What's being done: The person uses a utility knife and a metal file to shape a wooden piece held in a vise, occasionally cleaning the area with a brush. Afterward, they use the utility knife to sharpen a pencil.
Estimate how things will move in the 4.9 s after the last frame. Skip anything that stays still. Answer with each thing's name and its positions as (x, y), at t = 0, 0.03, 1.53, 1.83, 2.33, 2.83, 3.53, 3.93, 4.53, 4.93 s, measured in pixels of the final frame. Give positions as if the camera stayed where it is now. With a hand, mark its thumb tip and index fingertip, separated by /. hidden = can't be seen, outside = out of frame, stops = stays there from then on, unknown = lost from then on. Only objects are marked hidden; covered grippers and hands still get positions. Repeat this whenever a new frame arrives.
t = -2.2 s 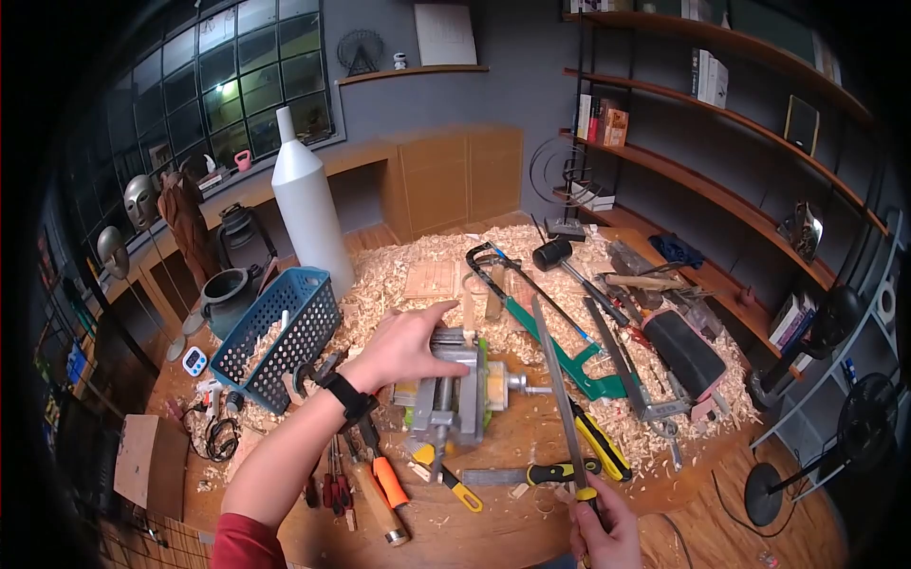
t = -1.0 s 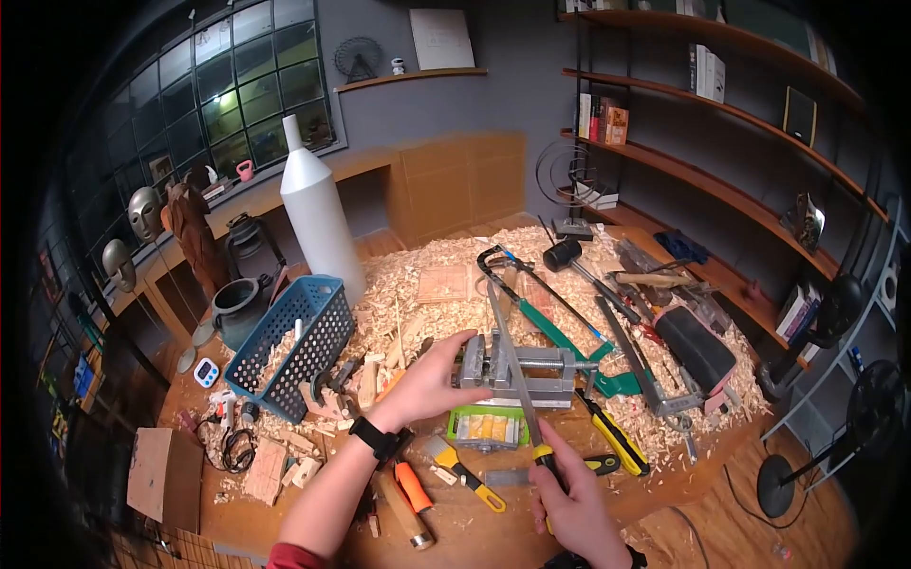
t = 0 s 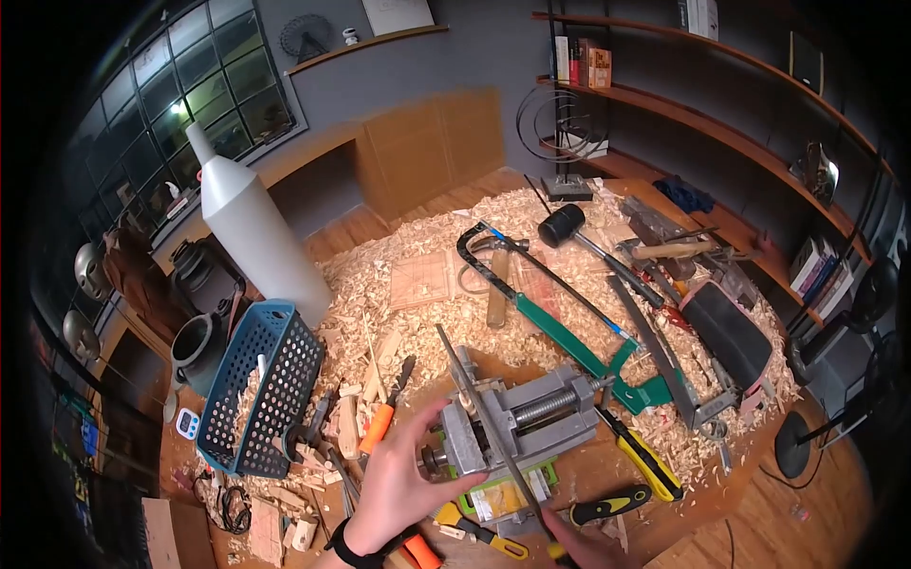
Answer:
long metal file with yellow-black handle: (498, 444) (498, 442) (491, 427) (494, 438) (486, 415) (499, 445) (495, 434) (522, 417) (626, 300) (598, 306)
right hand: (561, 567)/(548, 505) (561, 567)/(549, 504) (548, 549)/(535, 483) (553, 560)/(542, 496) (539, 542)/(529, 473) (563, 568)/(547, 507) (554, 557)/(539, 495) (582, 548)/(573, 484) (620, 389)/(633, 383) (609, 385)/(620, 383)

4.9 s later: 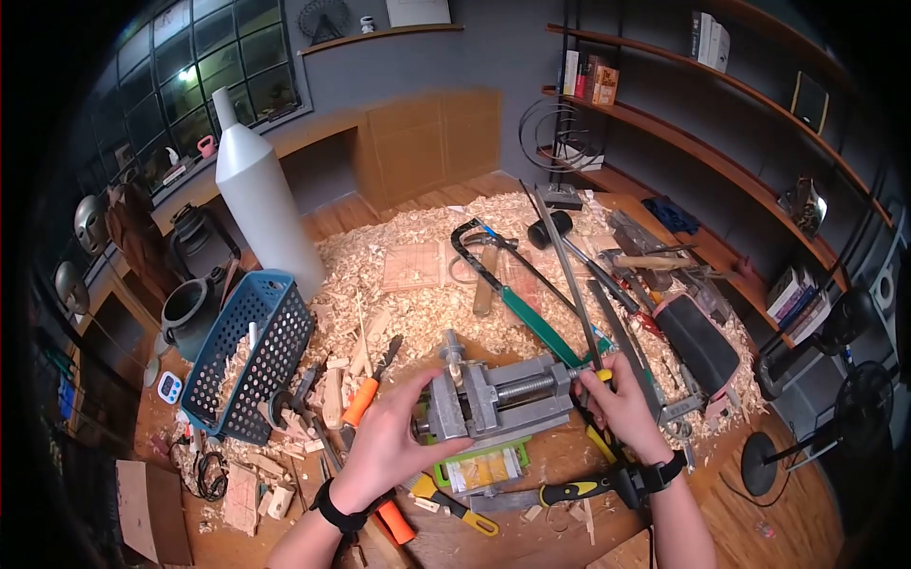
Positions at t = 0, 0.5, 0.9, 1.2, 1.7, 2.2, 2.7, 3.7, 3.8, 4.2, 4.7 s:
long metal file with yellow-black handle: (578, 302) (568, 316) (566, 335) (574, 331) (579, 328) (583, 327) (584, 325) (577, 325) (574, 328) (584, 337) (574, 359)
left hand: (465, 445)/(436, 372) (466, 445)/(438, 371) (468, 443)/(439, 371) (461, 405)/(441, 354) (460, 380)/(451, 365) stops
right hand: (582, 374)/(593, 373) (584, 369)/(596, 371) (583, 367)/(594, 374) (584, 367)/(597, 373) (583, 368)/(597, 372) (584, 367)/(595, 373) (580, 389)/(594, 373) (571, 386)/(587, 369) (574, 385)/(588, 371) (588, 376)/(593, 379) (587, 376)/(595, 394)

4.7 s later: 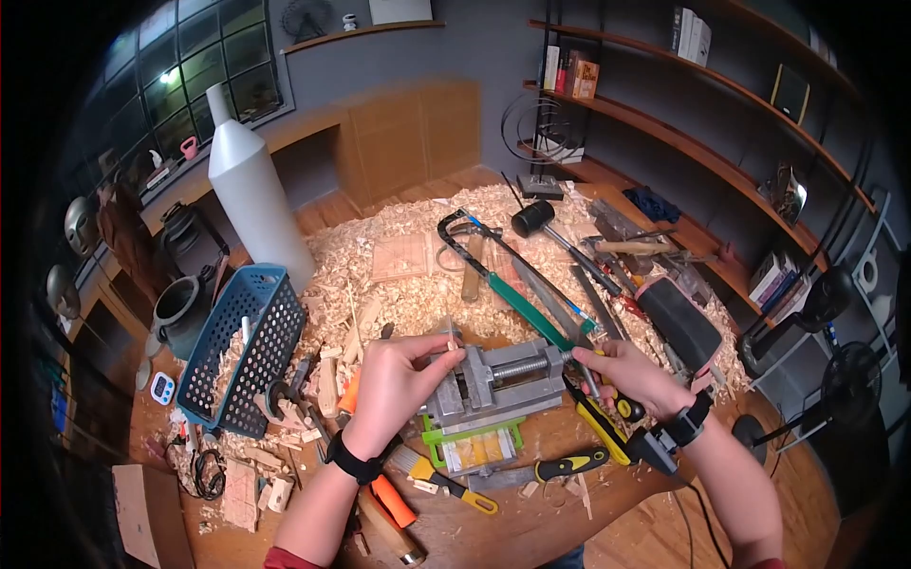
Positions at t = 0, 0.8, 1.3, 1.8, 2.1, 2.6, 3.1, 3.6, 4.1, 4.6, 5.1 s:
long metal file with yellow-black handle: (564, 320) (617, 340) (614, 319) (614, 319) (614, 319) (614, 319) (614, 319) (614, 319) (614, 319) (614, 319) (641, 352)
left hand: (456, 355)/(449, 341) (457, 355)/(449, 342) (457, 354)/(450, 343) (458, 357)/(450, 344) (459, 358)/(449, 345) (458, 357)/(449, 343) (458, 357)/(450, 343) (459, 356)/(450, 344) (440, 355)/(443, 342) (454, 405)/(440, 346) (474, 416)/(441, 346)
right hand: (574, 352)/(582, 370) (621, 386)/(633, 369) (579, 379)/(576, 342) (573, 383)/(573, 347) (576, 379)/(575, 350) (578, 351)/(577, 354) (572, 336)/(577, 346) (575, 333)/(575, 354) (595, 321)/(579, 342) (597, 354)/(601, 348) (638, 394)/(647, 371)

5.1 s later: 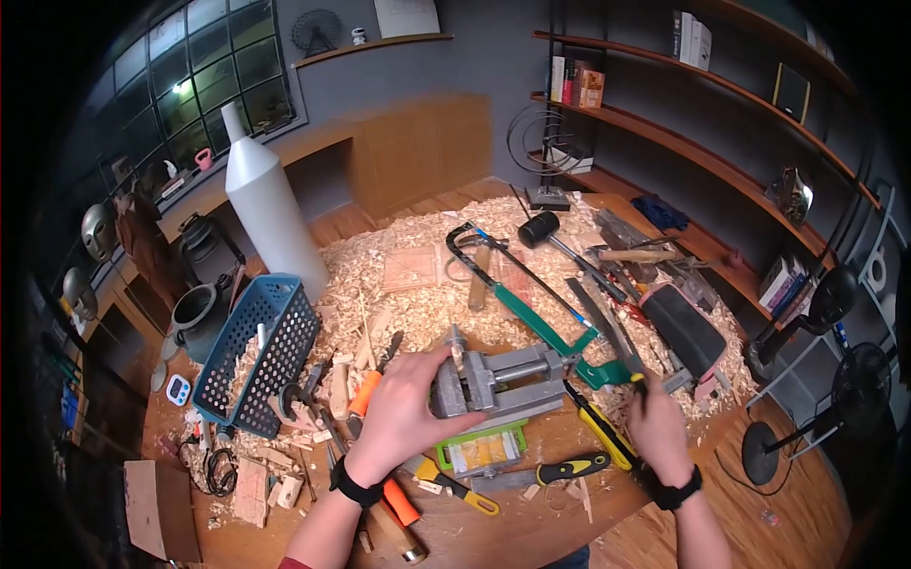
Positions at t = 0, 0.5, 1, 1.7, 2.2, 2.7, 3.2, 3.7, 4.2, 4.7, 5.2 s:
long metal file with yellow-black handle: (623, 353) (522, 366) (489, 372) (476, 360) (468, 355) (454, 371) (452, 355) (440, 344) (472, 353) (476, 359) (470, 372)
right hand: (639, 399)/(648, 376) (546, 488)/(535, 432) (519, 506)/(519, 440) (509, 494)/(506, 418) (495, 493)/(497, 418) (491, 505)/(500, 426) (489, 491)/(493, 412) (495, 462)/(496, 393) (505, 473)/(503, 409) (492, 483)/(498, 415) (494, 502)/(500, 430)

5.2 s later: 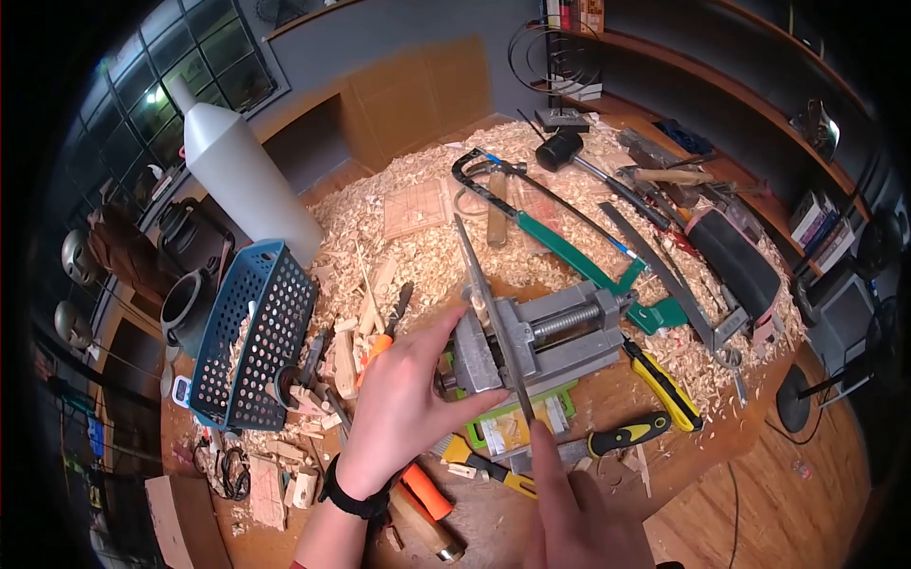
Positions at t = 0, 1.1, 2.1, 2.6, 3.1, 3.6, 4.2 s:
long metal file with yellow-black handle: (504, 341) (501, 369) (487, 293) (497, 309) (493, 300) (493, 323) (486, 322)
right hand: (544, 508)/(550, 415) (524, 531)/(541, 446) (544, 430)/(531, 340) (572, 440)/(548, 355) (542, 458)/(535, 366) (522, 486)/(527, 389) (515, 491)/(529, 390)

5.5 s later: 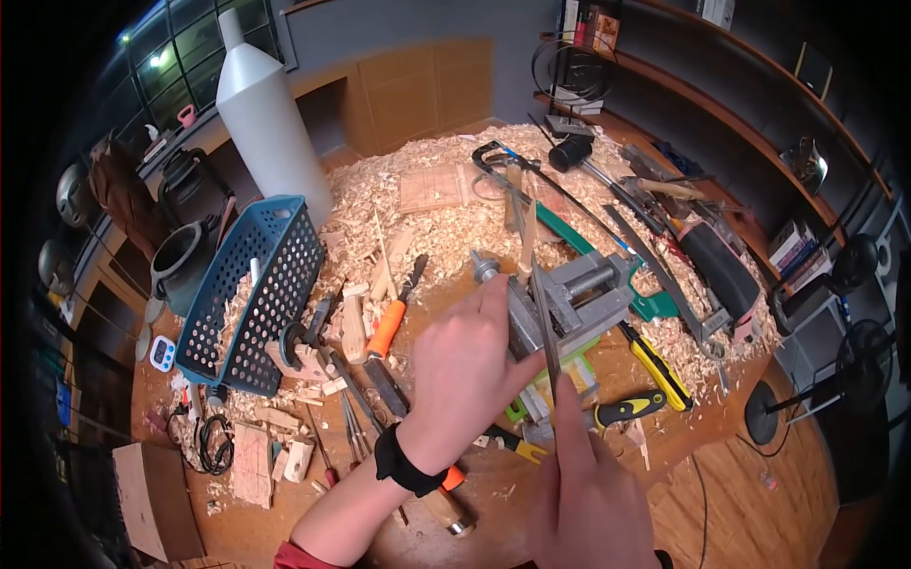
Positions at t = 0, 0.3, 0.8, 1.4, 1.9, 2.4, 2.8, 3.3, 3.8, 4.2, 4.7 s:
grey metal vise: (562, 306) (563, 304) (560, 306) (560, 316) (560, 316) (560, 316) (556, 309) (559, 313) (543, 313) (543, 312) (537, 317)
long metal file with yellow-black handle: (542, 313) (545, 318) (646, 222) (645, 246) (620, 267) (585, 290) (558, 303) (561, 306) (579, 290) (577, 289) (560, 296)
left hand: (532, 354)/(499, 282) (544, 350)/(500, 285) (540, 357)/(495, 285) (528, 280)/(525, 273) (533, 311)/(534, 293) (477, 311)/(487, 275) (535, 369)/(491, 284) (532, 370)/(500, 285) (514, 380)/(482, 295) (517, 377)/(478, 295) (497, 378)/(456, 293)
right hand: (545, 457)/(567, 372) (551, 463)/(566, 383) (674, 338)/(678, 279) (698, 382)/(699, 330) (691, 401)/(688, 351) (670, 419)/(658, 361) (660, 439)/(640, 374) (647, 442)/(632, 371) (649, 396)/(623, 337) (637, 390)/(602, 334) (639, 415)/(604, 356)

